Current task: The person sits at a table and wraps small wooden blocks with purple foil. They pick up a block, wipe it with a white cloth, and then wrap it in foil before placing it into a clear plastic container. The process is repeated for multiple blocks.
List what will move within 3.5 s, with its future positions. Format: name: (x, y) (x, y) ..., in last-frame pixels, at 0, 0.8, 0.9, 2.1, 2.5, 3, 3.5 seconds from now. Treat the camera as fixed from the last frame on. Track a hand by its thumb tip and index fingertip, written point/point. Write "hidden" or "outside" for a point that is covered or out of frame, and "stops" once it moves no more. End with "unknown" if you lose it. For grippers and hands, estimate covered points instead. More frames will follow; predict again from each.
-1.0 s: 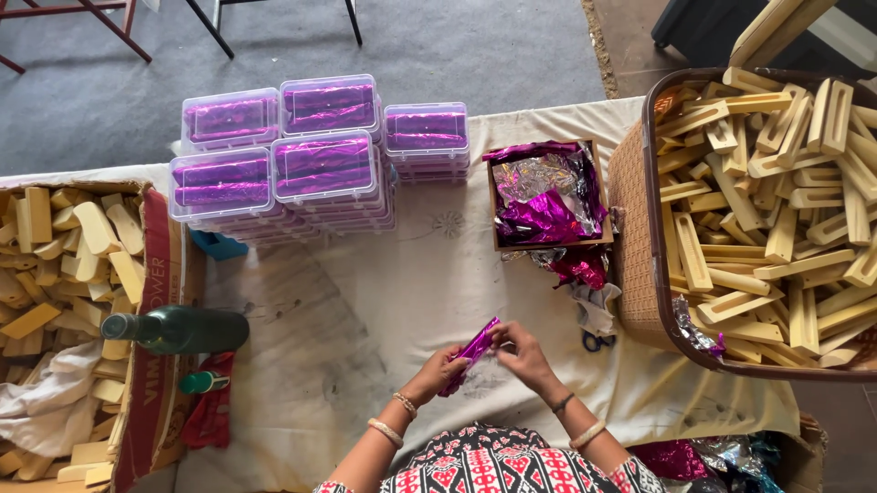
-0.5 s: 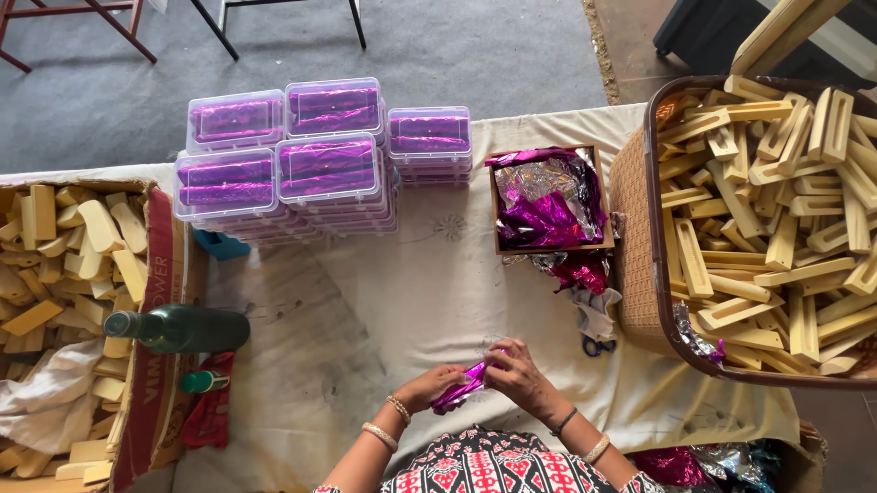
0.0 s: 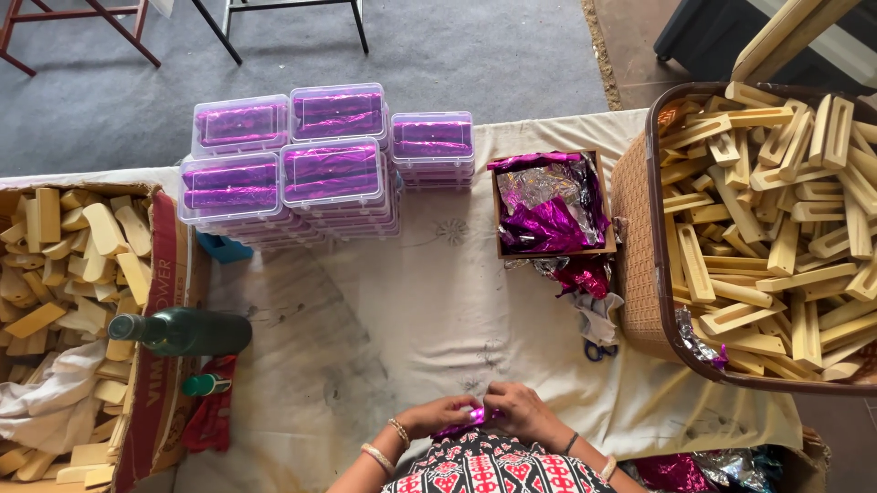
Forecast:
purple foil-wrapped wooden block: (466, 419) (471, 426) (458, 431) (468, 439) (465, 410) (471, 331) (490, 262)
left hand: (473, 416)/(483, 413) (465, 426)/(478, 422) (463, 425)/(477, 419) (459, 448)/(463, 437) (455, 425)/(462, 413) (454, 337)/(463, 321) (427, 344)/(433, 320)
right hand: (486, 424)/(493, 409) (487, 440)/(483, 422) (481, 432)/(482, 424) (480, 448)/(484, 436) (475, 425)/(480, 404) (480, 339)/(482, 327) (506, 280)/(509, 275)

